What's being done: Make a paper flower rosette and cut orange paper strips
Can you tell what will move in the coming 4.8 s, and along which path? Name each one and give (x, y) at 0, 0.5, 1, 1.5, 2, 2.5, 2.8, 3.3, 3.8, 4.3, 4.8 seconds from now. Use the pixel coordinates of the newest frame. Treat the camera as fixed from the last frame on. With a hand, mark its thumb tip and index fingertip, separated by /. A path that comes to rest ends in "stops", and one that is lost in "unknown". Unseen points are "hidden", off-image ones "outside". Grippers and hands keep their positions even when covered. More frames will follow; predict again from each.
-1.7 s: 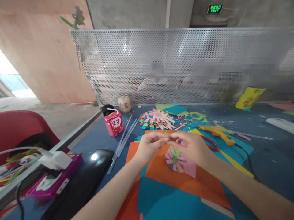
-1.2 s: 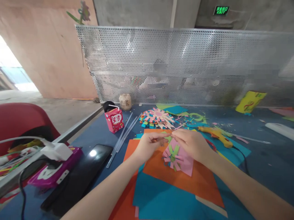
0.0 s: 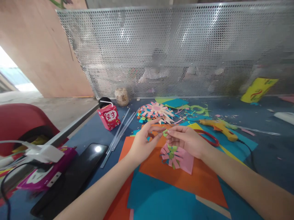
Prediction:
small paper rosette with green tails: (171, 155) (171, 155) (171, 155) (171, 155) (171, 155) (171, 155) (171, 155) (162, 160) (161, 164) (160, 164) (161, 166)
left hand: (162, 134)/(161, 119) (171, 141)/(164, 127) (165, 134)/(161, 124) (162, 137)/(162, 125) (161, 138)/(165, 126) (159, 130)/(156, 123) (163, 138)/(166, 135) (160, 132)/(157, 126) (155, 135)/(157, 131) (150, 139)/(152, 136) (151, 145)/(153, 141)
right hand: (167, 132)/(166, 133) (168, 140)/(166, 142) (166, 140)/(171, 125) (172, 137)/(176, 122) (175, 138)/(169, 125) (173, 137)/(171, 127) (175, 135)/(171, 125) (162, 157)/(157, 144) (158, 161)/(149, 160) (163, 162)/(148, 158) (163, 163)/(148, 162)

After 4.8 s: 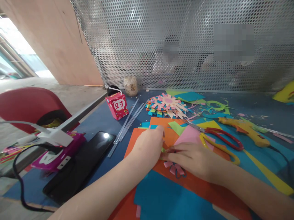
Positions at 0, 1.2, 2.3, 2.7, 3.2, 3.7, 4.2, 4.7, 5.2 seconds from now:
small paper rosette with green tails: (174, 165) (175, 168) (175, 160) (171, 160) (170, 160) (171, 161) (171, 161) (175, 166) (174, 164)
left hand: (160, 139)/(163, 136) (158, 141)/(160, 138) (161, 141)/(168, 136) (159, 135)/(164, 128) (168, 125)/(166, 121) (170, 126)/(171, 121) (177, 135)/(182, 132) (184, 158)/(192, 154) (186, 156)/(194, 156)
right hand: (174, 161)/(157, 158) (171, 162)/(160, 162) (178, 149)/(172, 149) (172, 149)/(163, 146) (170, 148)/(158, 141) (177, 132)/(181, 121) (179, 133)/(179, 125) (185, 133)/(183, 129) (182, 135)/(180, 135)

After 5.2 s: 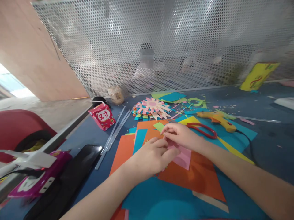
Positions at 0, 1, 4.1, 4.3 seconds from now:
left hand: (168, 154)/(176, 152) (157, 135)/(161, 124) (160, 143)/(157, 145) (154, 139)/(154, 139)
right hand: (164, 135)/(163, 135) (159, 138)/(158, 139) outside/(292, 162) (285, 157)/(266, 145)

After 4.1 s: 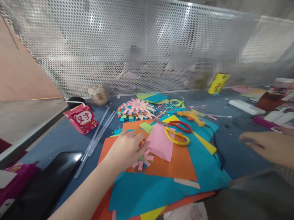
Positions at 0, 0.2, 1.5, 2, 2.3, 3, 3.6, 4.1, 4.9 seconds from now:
small paper rosette with green tails: (142, 159) (142, 158) (148, 136) (148, 132) (149, 133) (148, 131) (147, 128) (135, 120) (132, 119)
left hand: (146, 142)/(143, 144) (141, 138)/(140, 139) (147, 139)/(142, 126) (149, 133)/(141, 126) (147, 131)/(141, 127) (148, 135)/(141, 129) (145, 132)/(138, 126) (132, 125)/(125, 123) (131, 123)/(121, 122)
right hand: (247, 144)/(238, 145) (233, 142)/(223, 135) (153, 127)/(154, 124) (152, 135)/(153, 129) (153, 135)/(154, 130) (152, 134)/(154, 130) (154, 144)/(154, 132) (153, 158)/(154, 155) unknown

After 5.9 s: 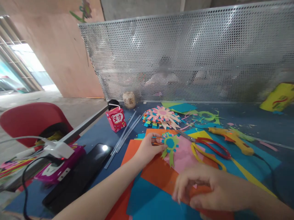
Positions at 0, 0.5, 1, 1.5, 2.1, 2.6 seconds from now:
small paper rosette with green tails: (170, 143) (172, 146) (175, 141) (178, 144) (176, 146) (176, 148)
left hand: (169, 147)/(162, 139) (171, 151)/(164, 140) (172, 145)/(165, 137) (175, 148)/(167, 140) (173, 146)/(167, 132) (175, 147)/(168, 139)
right hand: (190, 208)/(181, 206) outside/(177, 212) (184, 144)/(184, 142) (184, 145)/(187, 147) (182, 148)/(188, 153) (181, 150)/(187, 158)

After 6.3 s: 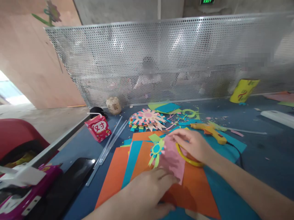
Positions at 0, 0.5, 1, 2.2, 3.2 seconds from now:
orange paper sheet: (172, 177) (160, 161) (154, 143) (121, 121) (125, 159)
pink paper piece: (173, 159) (173, 159) (173, 159) (170, 169) (166, 168)
scissors with red and yellow handles: (187, 152) (186, 149) (189, 152) (190, 143) (190, 143)
left hand: (172, 209)/(181, 186) (167, 176)/(175, 176) (130, 136)/(129, 133) (99, 123)/(89, 120) (109, 138)/(111, 130)
right hand: (174, 137)/(169, 138) (177, 138)/(177, 142) (175, 137)/(174, 137) (179, 199)/(161, 147) (166, 156)/(158, 147)

